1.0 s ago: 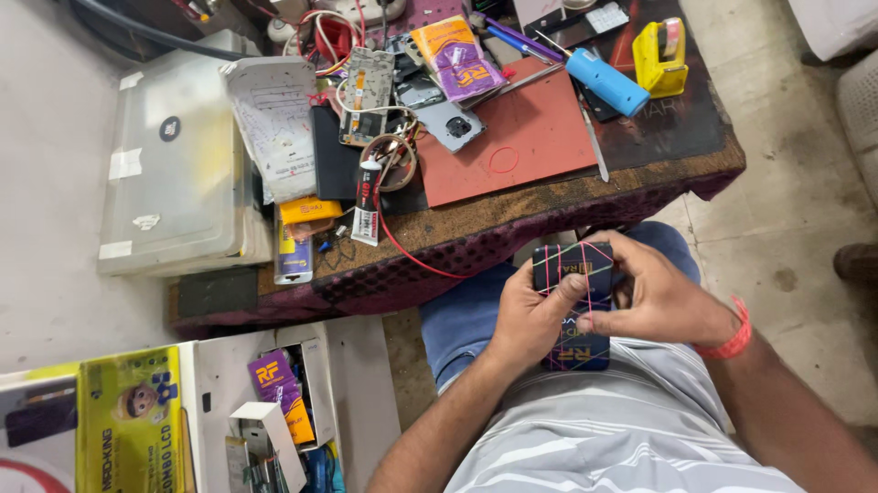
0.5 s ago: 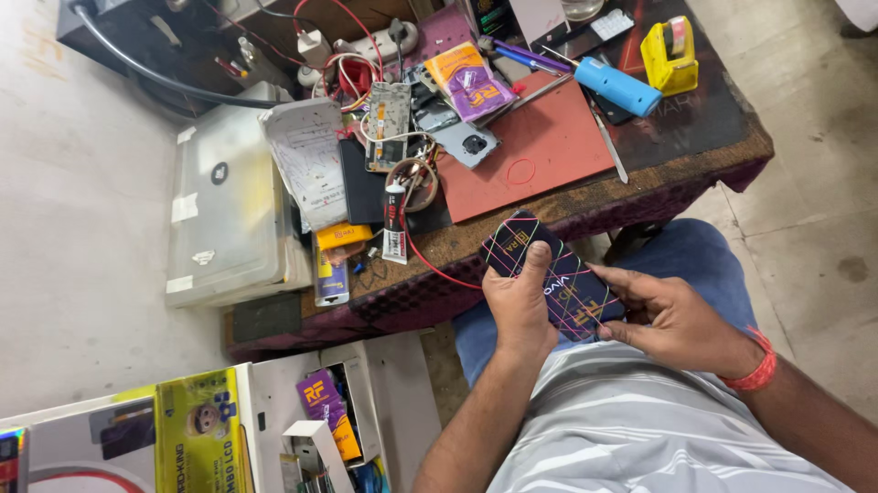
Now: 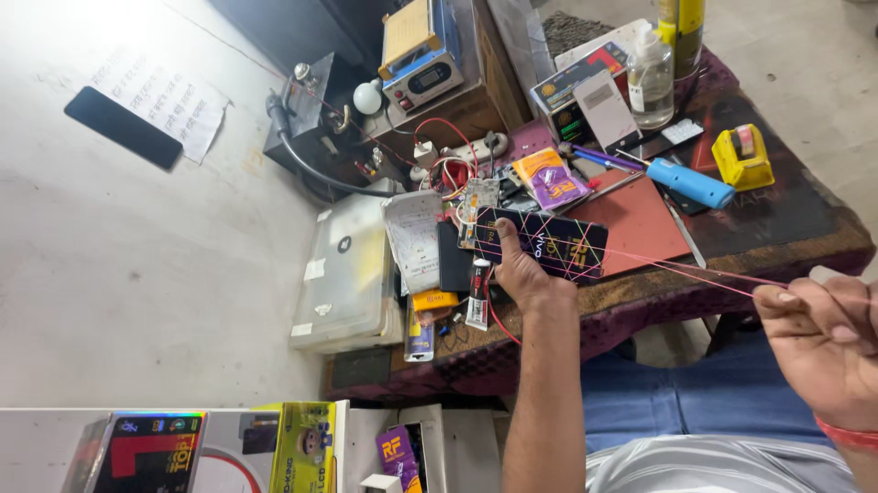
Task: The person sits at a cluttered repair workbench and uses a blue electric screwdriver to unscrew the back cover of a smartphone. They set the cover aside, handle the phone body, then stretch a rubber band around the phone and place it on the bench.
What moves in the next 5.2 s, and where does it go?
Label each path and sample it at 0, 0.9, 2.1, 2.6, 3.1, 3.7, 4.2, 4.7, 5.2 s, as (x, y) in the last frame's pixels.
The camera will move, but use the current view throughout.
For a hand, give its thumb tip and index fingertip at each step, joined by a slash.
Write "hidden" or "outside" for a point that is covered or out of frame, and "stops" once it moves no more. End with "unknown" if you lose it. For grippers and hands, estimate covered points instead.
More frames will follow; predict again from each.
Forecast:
black phone with RF vivo lettering, wrapped in rubber bands: (540, 244) (693, 345) (644, 335) (652, 322) (649, 327) (688, 356) (666, 340) (627, 198) (583, 125)
pink rubber band: (658, 267) (739, 314) hidden hidden hidden hidden hidden hidden hidden
left hand: (501, 218)/(513, 218) (737, 330)/(730, 315) (646, 295)/(641, 293) (625, 287)/(624, 287) (624, 292)/(621, 293) (550, 350)/(630, 348) (597, 328)/(671, 324) (605, 282)/(616, 271) (631, 386)/(645, 392)
right hand: outside (741, 323)/(720, 278) (734, 382)/(732, 370) (737, 373)/(747, 364) (734, 374)/(744, 370) (719, 303)/(710, 286) (709, 274)/(679, 279) (633, 209)/(634, 193) (581, 125)/(600, 98)

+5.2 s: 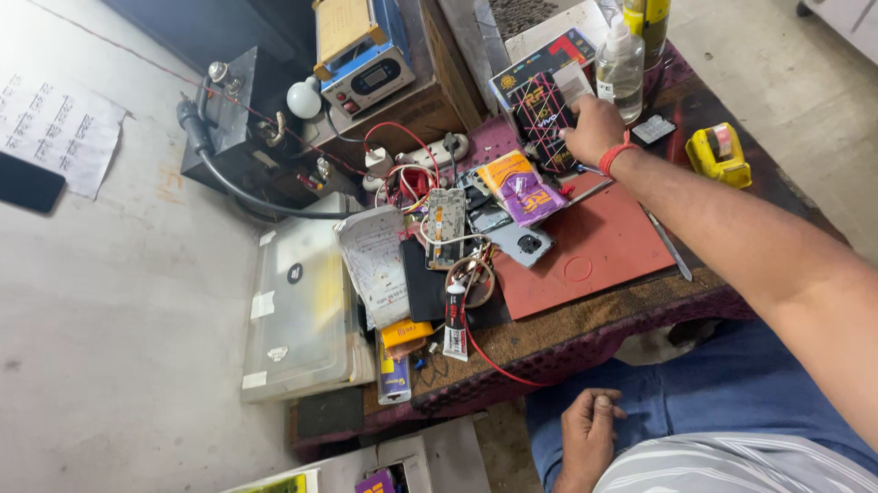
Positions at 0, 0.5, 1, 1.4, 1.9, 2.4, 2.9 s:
stack of phone parts with orange and purple RF packet: (521, 189) (521, 189) (521, 189) (521, 189) (523, 190) (569, 189) (596, 257)
left hand: (606, 388)/(619, 391) (631, 393)/(632, 393) (634, 362)/(632, 358) (538, 238)/(502, 236) (559, 239)/(535, 228) (549, 246)/(533, 236) (598, 261)/(560, 243)
right hand: (540, 121)/(557, 91) (626, 347)/(629, 333) (656, 333)/(667, 331) (664, 318)/(661, 311) (503, 217)/(533, 170) (560, 213)/(559, 179) (610, 291)/(599, 240)

